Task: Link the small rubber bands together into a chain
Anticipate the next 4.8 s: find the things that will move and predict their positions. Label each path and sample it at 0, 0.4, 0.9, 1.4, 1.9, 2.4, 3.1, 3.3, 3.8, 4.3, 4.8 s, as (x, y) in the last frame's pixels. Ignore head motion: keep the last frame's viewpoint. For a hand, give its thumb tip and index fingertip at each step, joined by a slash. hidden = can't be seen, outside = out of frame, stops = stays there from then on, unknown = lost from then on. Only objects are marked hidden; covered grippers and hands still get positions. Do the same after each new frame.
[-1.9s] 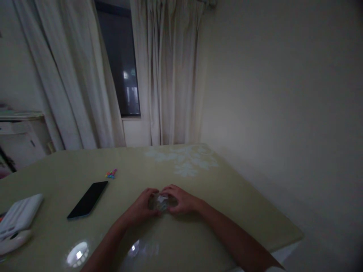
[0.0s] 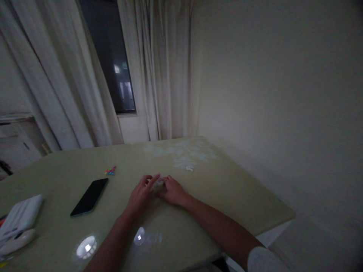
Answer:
small clear plastic box: (158, 185) (162, 187) (145, 183) (150, 183) stops
clump of small colorful rubber bands: (159, 186) (163, 187) (165, 188) (167, 189) (166, 192) (164, 194) (163, 191) (164, 190) (163, 194) (163, 193) (164, 190)
left hand: (150, 190)/(159, 177) (149, 188)/(163, 177) (149, 184)/(141, 175) (153, 195)/(156, 194) (159, 194)/(164, 191) (163, 200)/(164, 193) (162, 192)/(161, 193) (160, 193)/(162, 192) (161, 201)/(162, 191) (163, 195)/(163, 194) (162, 191)/(163, 191)
right hand: (155, 196)/(158, 182) (156, 197)/(158, 185) (155, 195)/(153, 192) (169, 197)/(164, 187) (165, 189)/(163, 189) (164, 199)/(162, 192) (162, 189)/(160, 189) (165, 187)/(161, 187) (167, 199)/(163, 189) (163, 194)/(163, 192) (165, 188)/(162, 188)

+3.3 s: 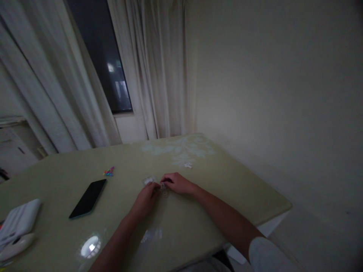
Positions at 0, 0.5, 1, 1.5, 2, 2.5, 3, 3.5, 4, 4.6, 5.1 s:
left hand: (160, 191)/(162, 190) (161, 199)/(161, 189) (162, 193)/(163, 191) (161, 189)/(162, 189) (156, 197)/(157, 190) (162, 192)/(161, 192) (159, 187)/(161, 189) (157, 187)/(159, 185) (156, 185)/(159, 184) (155, 187)/(159, 182) (157, 184)/(160, 184)
right hand: (164, 184)/(160, 184) (166, 196)/(162, 187) (163, 191)/(163, 190) (165, 186)/(162, 186) (167, 187)/(163, 185) (162, 194)/(161, 190) (161, 187)/(160, 188) (161, 182)/(161, 186) stops

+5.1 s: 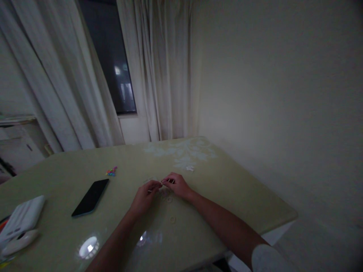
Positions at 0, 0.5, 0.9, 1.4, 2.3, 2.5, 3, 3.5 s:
clump of small colorful rubber bands: (164, 189) (162, 193) (164, 196) (164, 198) (166, 193) (165, 192) (166, 193) (165, 196)
left hand: (159, 187)/(162, 186) (161, 197)/(160, 189) (170, 217)/(167, 187) (163, 206)/(164, 191) (166, 192)/(165, 194) (164, 190)/(164, 190) (162, 191)/(164, 189) (165, 205)/(166, 190)
right hand: (162, 182)/(162, 182) (167, 194)/(164, 185) (167, 204)/(164, 195) (168, 201)/(165, 192) (165, 192)/(165, 192) (164, 188)/(163, 189) (165, 186)/(164, 187) (166, 192)/(165, 186)

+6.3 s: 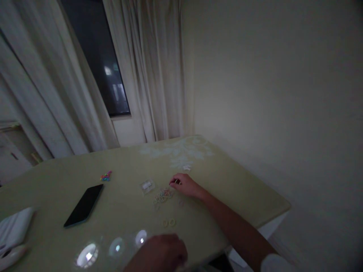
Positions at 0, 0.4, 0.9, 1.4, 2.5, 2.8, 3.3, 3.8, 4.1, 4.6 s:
small yellow rubber band: (165, 224) (165, 224) (165, 224) (165, 224) (165, 224) (165, 224) (165, 222) (166, 221) (166, 219) (164, 213)
left hand: (177, 238)/(181, 244) (155, 193)/(157, 194) (163, 199)/(165, 203) (160, 197)/(164, 198) (157, 199)/(161, 200) (162, 223)/(167, 226) (167, 221)/(169, 228) (164, 219)/(171, 222) (163, 218)/(169, 223) (160, 210)/(164, 214)
right hand: (171, 186)/(169, 186) (167, 197)/(165, 195) (169, 197)/(168, 196) (172, 196)/(170, 195) (170, 211)/(169, 210) (171, 219)/(171, 213) (171, 229)/(170, 218) (171, 225)/(170, 218) (172, 223)/(171, 221) unknown

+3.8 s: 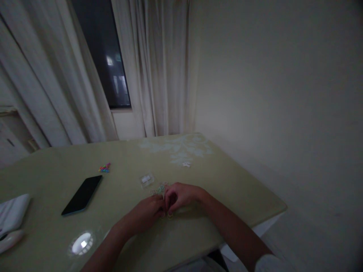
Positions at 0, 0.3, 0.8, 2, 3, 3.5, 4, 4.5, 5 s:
small yellow rubber band: (170, 215) (170, 216) hidden (161, 188) (150, 178) (150, 178) (151, 179) (151, 179) (159, 185)
small yellow rubber band: (163, 215) (164, 212) (162, 207) (159, 189) (148, 178) (148, 178) (149, 179) (149, 180) (157, 185)
left hand: (162, 213)/(169, 215) (161, 211)/(166, 216) (158, 204)/(161, 208) (159, 189)/(160, 189) (148, 178)/(149, 177) (149, 179)/(150, 178) (150, 179)/(151, 178) (150, 180)/(151, 179) (157, 186)/(159, 184)

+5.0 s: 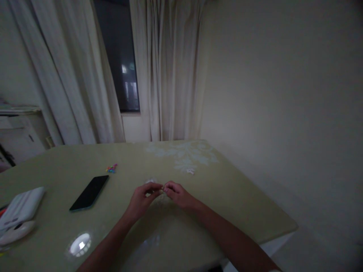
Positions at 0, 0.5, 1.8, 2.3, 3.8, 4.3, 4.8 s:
small yellow rubber band: (160, 190) (157, 187) hidden (150, 194) (149, 196) (146, 194) (145, 192)
left hand: (160, 190)/(162, 189) (158, 185)/(158, 186) (145, 187)/(151, 188) (153, 192)/(157, 192) (160, 190)/(164, 192) (157, 187)/(159, 187) (156, 187)/(159, 186)
right hand: (163, 188)/(166, 192) (162, 186)/(163, 190) (165, 187)/(166, 187) (164, 205)/(163, 202) (162, 191)/(163, 193) (163, 201)/(163, 199) (167, 199)/(167, 197)

